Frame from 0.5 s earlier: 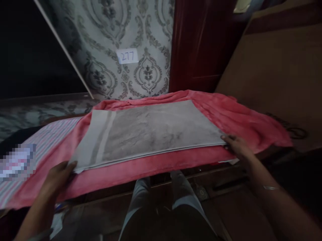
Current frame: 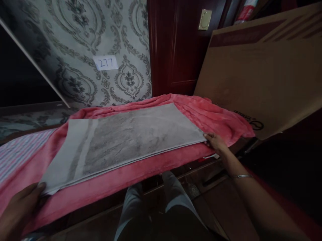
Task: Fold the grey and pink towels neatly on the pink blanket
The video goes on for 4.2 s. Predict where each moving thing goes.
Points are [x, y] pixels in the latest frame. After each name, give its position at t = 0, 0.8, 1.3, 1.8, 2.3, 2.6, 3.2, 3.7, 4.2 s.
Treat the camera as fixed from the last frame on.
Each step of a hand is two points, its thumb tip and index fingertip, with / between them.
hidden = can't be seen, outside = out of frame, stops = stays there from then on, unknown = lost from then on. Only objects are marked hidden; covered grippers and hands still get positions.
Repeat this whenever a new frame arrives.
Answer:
grey towel with light stripes: [130, 139] [135, 136] [136, 136] [137, 135] [136, 135] [137, 136] [137, 137] [131, 137] [130, 139]
right hand: [200, 133]/[203, 137] [184, 145]/[182, 144] [157, 154]/[153, 154] [157, 153]/[153, 155] [158, 155]/[155, 159] [158, 157]/[155, 159] [160, 156]/[157, 157] [175, 150]/[173, 152] [176, 149]/[173, 150]

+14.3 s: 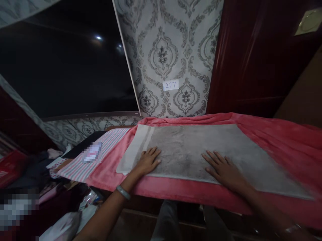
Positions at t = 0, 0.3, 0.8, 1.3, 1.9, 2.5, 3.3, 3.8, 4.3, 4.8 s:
left hand: [160, 161]/[161, 151] [157, 145]/[156, 139] [153, 139]/[152, 134] [148, 130]/[148, 127] [167, 134]/[163, 130] [166, 133]/[163, 128] [166, 134]/[163, 128] [167, 134]/[163, 128] [167, 132]/[165, 127] [174, 131]/[169, 127]
right hand: [205, 168]/[201, 156] [205, 169]/[202, 157] [178, 148]/[176, 141] [178, 152]/[175, 144] [177, 148]/[175, 141] [211, 133]/[211, 128] [211, 131]/[211, 126] [225, 128]/[228, 125] [223, 139]/[225, 134] [219, 138]/[220, 132]

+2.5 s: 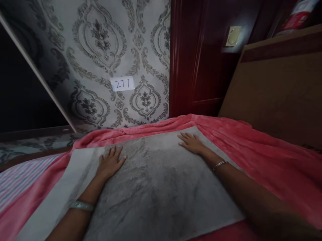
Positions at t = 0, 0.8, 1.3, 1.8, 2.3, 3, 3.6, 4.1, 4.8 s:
left hand: [125, 156]/[121, 147] [125, 157]/[121, 148] [126, 157]/[121, 148] [125, 154]/[123, 146] [134, 152]/[129, 146] [142, 179]/[139, 166] [99, 196]/[95, 182] stops
right hand: [178, 143]/[177, 136] [178, 141]/[177, 135] [190, 135]/[192, 131] [192, 151]/[191, 143] [188, 153]/[187, 143] [178, 167]/[177, 156] [162, 175]/[162, 161] [178, 182]/[177, 165] [170, 195]/[166, 175]

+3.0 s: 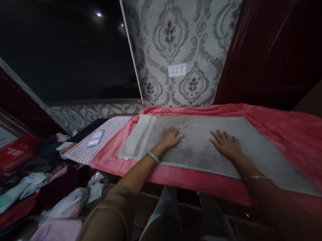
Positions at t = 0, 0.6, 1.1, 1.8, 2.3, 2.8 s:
left hand: [181, 135]/[178, 129] [155, 137]/[151, 131] [154, 136]/[152, 129] [155, 136]/[152, 130] [154, 136]/[152, 130] [173, 148]/[172, 139]
right hand: [210, 139]/[211, 132] [195, 137]/[197, 131] [207, 145]/[209, 137] [199, 148]/[198, 139] [216, 154]/[215, 144] [177, 152]/[175, 142]

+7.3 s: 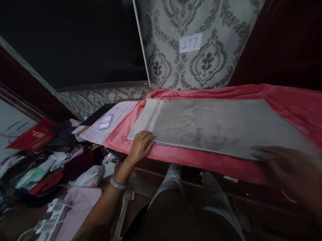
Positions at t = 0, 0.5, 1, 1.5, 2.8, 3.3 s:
left hand: [151, 141]/[153, 136] [153, 140]/[157, 139] [152, 142]/[155, 142] [168, 138]/[169, 126] [164, 120]/[162, 112] [163, 121]/[163, 115]

